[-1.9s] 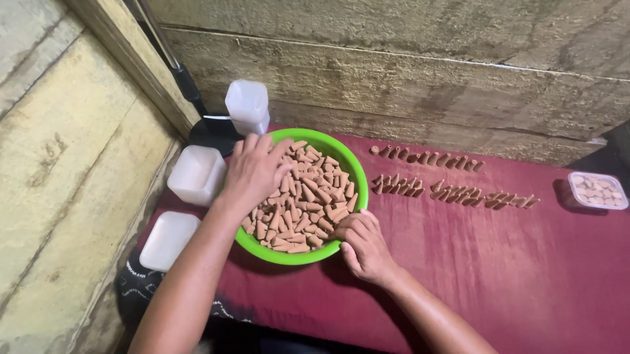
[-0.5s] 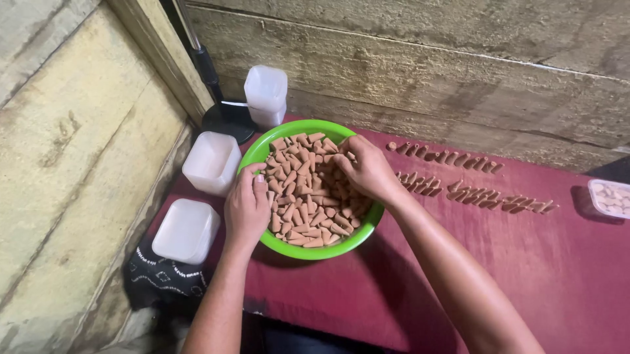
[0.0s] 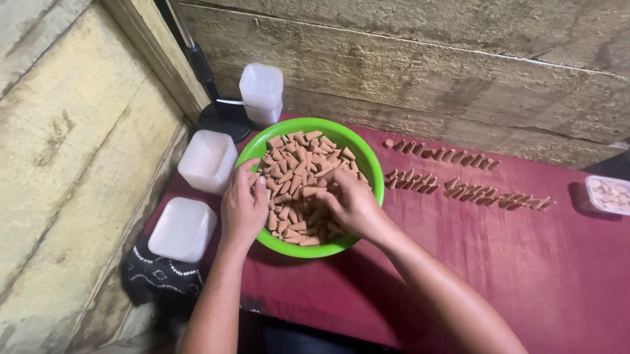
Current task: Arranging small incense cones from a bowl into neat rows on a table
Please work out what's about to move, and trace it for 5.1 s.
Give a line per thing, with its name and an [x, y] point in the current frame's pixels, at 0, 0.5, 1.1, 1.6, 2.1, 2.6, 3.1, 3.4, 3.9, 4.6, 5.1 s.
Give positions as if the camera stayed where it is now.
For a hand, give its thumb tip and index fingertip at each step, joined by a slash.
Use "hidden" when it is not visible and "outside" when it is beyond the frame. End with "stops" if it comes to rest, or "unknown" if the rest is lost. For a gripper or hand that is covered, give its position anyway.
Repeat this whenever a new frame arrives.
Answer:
brown incense cone: [314, 192] [328, 186] [399, 233] [520, 293] [571, 258] [542, 217] [528, 205] [529, 204] [532, 208] [532, 208] hidden
brown incense cone: hidden [255, 178] [279, 219] [429, 252] [530, 236] [535, 208] [535, 206] [535, 205] [534, 203] [534, 208] hidden
left hand: [260, 180]/[258, 161] [253, 190]/[253, 157] [268, 226]/[263, 208] [417, 256]/[426, 246] [525, 240]/[527, 232] [531, 210]/[532, 207] [524, 208]/[525, 203] [525, 208]/[525, 202] [523, 212]/[527, 204] [417, 251]/[441, 247] [335, 282]/[349, 280]
right hand: [317, 194]/[320, 184] [332, 190]/[334, 179] [406, 235]/[396, 225] [520, 293]/[515, 287] [564, 261]/[567, 252] [543, 220]/[543, 212] [530, 214]/[530, 208] [531, 212]/[530, 207] [540, 222]/[544, 214] [523, 257]/[504, 241] [405, 207]/[396, 203]

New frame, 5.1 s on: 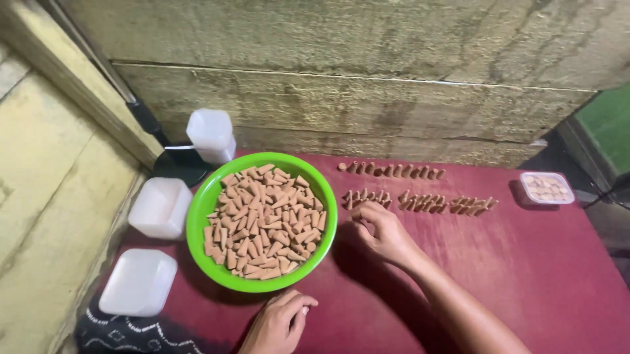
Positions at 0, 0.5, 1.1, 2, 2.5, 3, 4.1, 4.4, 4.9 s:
brown incense cone: hidden hidden hidden [296, 197] [297, 195] [291, 193] [314, 202] [320, 204] [434, 271]
brown incense cone: hidden hidden hidden hidden hidden hidden hidden [239, 221] [347, 269]
left hand: [302, 310]/[315, 306] [196, 274]/[213, 274] [211, 237]/[226, 219] [219, 235]/[222, 204] [237, 210]/[246, 180] [250, 231]/[262, 228] [231, 214]/[236, 211] [238, 228]/[238, 216] [359, 268]/[362, 266]
right hand: [359, 224]/[351, 221] [285, 174]/[270, 171] [274, 188]/[272, 188] [303, 193]/[293, 182] [303, 191]/[296, 181] [299, 193]/[292, 186] [280, 227]/[279, 223] [317, 210]/[314, 204] [433, 272]/[432, 268]

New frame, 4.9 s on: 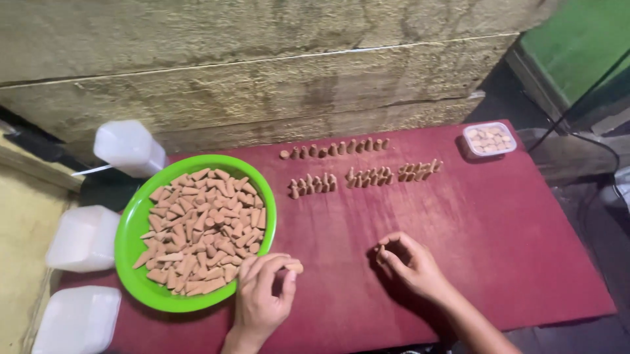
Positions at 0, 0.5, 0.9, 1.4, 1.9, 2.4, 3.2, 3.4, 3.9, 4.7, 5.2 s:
brown incense cone: [381, 252] [473, 207] [464, 178] [445, 170] [444, 170] [452, 170] [448, 172] stops
brown incense cone: [293, 267] [406, 210] [429, 181] [429, 179] [429, 177] [428, 175] [424, 177] [424, 177] [424, 177] hidden hidden
left hand: [293, 270]/[296, 267] [418, 213]/[418, 208] [438, 182]/[440, 178] [435, 176]/[434, 173] [433, 178]/[432, 172] [432, 179]/[435, 171] [408, 199]/[410, 195] [397, 212]/[400, 208] [375, 249]/[356, 257] [242, 319]/[264, 312] [185, 220]/[170, 197]
right hand: [382, 252]/[381, 248] [469, 208]/[471, 203] [463, 182]/[464, 175] [444, 172]/[445, 167] [442, 173]/[443, 167] [447, 176]/[446, 165] [444, 177]/[443, 169] [446, 176]/[444, 170] [464, 199]/[463, 200] [358, 261]/[347, 261] [243, 257]/[235, 251]

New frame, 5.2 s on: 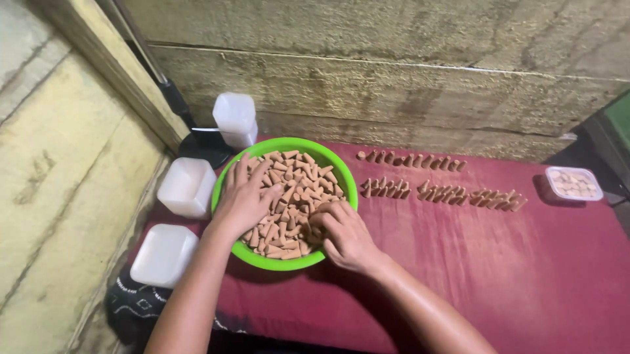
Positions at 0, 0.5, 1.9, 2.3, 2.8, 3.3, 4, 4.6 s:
left hand: [277, 188]/[266, 166] [315, 236]/[313, 206] [274, 226]/[281, 224] [230, 200]/[236, 183] [248, 196]/[247, 182] [246, 198]/[247, 186] [236, 198]/[229, 173] [242, 199]/[235, 175]
right hand: [322, 234]/[314, 227] [332, 235]/[324, 227] [330, 238]/[327, 244] [305, 185]/[304, 163] [263, 219]/[263, 201] [279, 243]/[264, 220] [257, 182]/[260, 169] [287, 226]/[285, 211]

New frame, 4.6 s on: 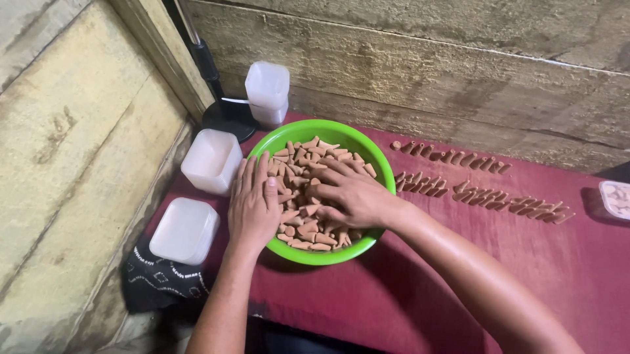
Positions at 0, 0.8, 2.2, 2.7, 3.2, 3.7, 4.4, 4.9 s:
left hand: [272, 180]/[266, 153] [278, 183]/[272, 157] [280, 183]/[270, 154] [291, 186]/[275, 158] [273, 182]/[260, 148] [284, 182]/[275, 156] [305, 200]/[315, 175] [337, 223]/[354, 203]
right hand: [317, 214]/[315, 197] [297, 179]/[292, 156] [300, 235]/[304, 177] [298, 193]/[284, 173] [292, 193]/[279, 171] [302, 216]/[292, 193] [381, 186]/[377, 147] [386, 183]/[377, 147]

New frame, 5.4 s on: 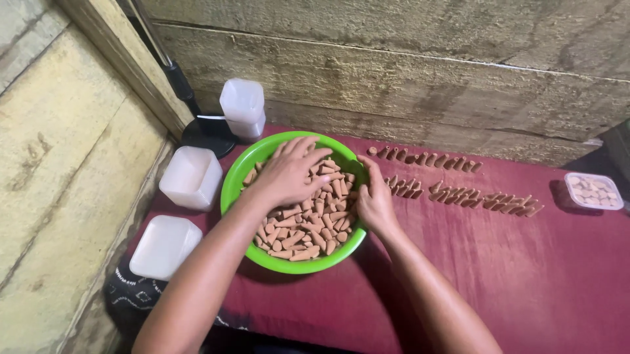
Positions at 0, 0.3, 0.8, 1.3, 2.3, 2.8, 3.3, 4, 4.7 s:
left hand: [326, 181]/[332, 154] [341, 205]/[350, 187] [276, 210]/[291, 204] [317, 186]/[307, 159] [335, 211]/[329, 178] [321, 234]/[339, 209] [294, 198]/[308, 184] [314, 237]/[330, 220] [307, 206]/[323, 196]

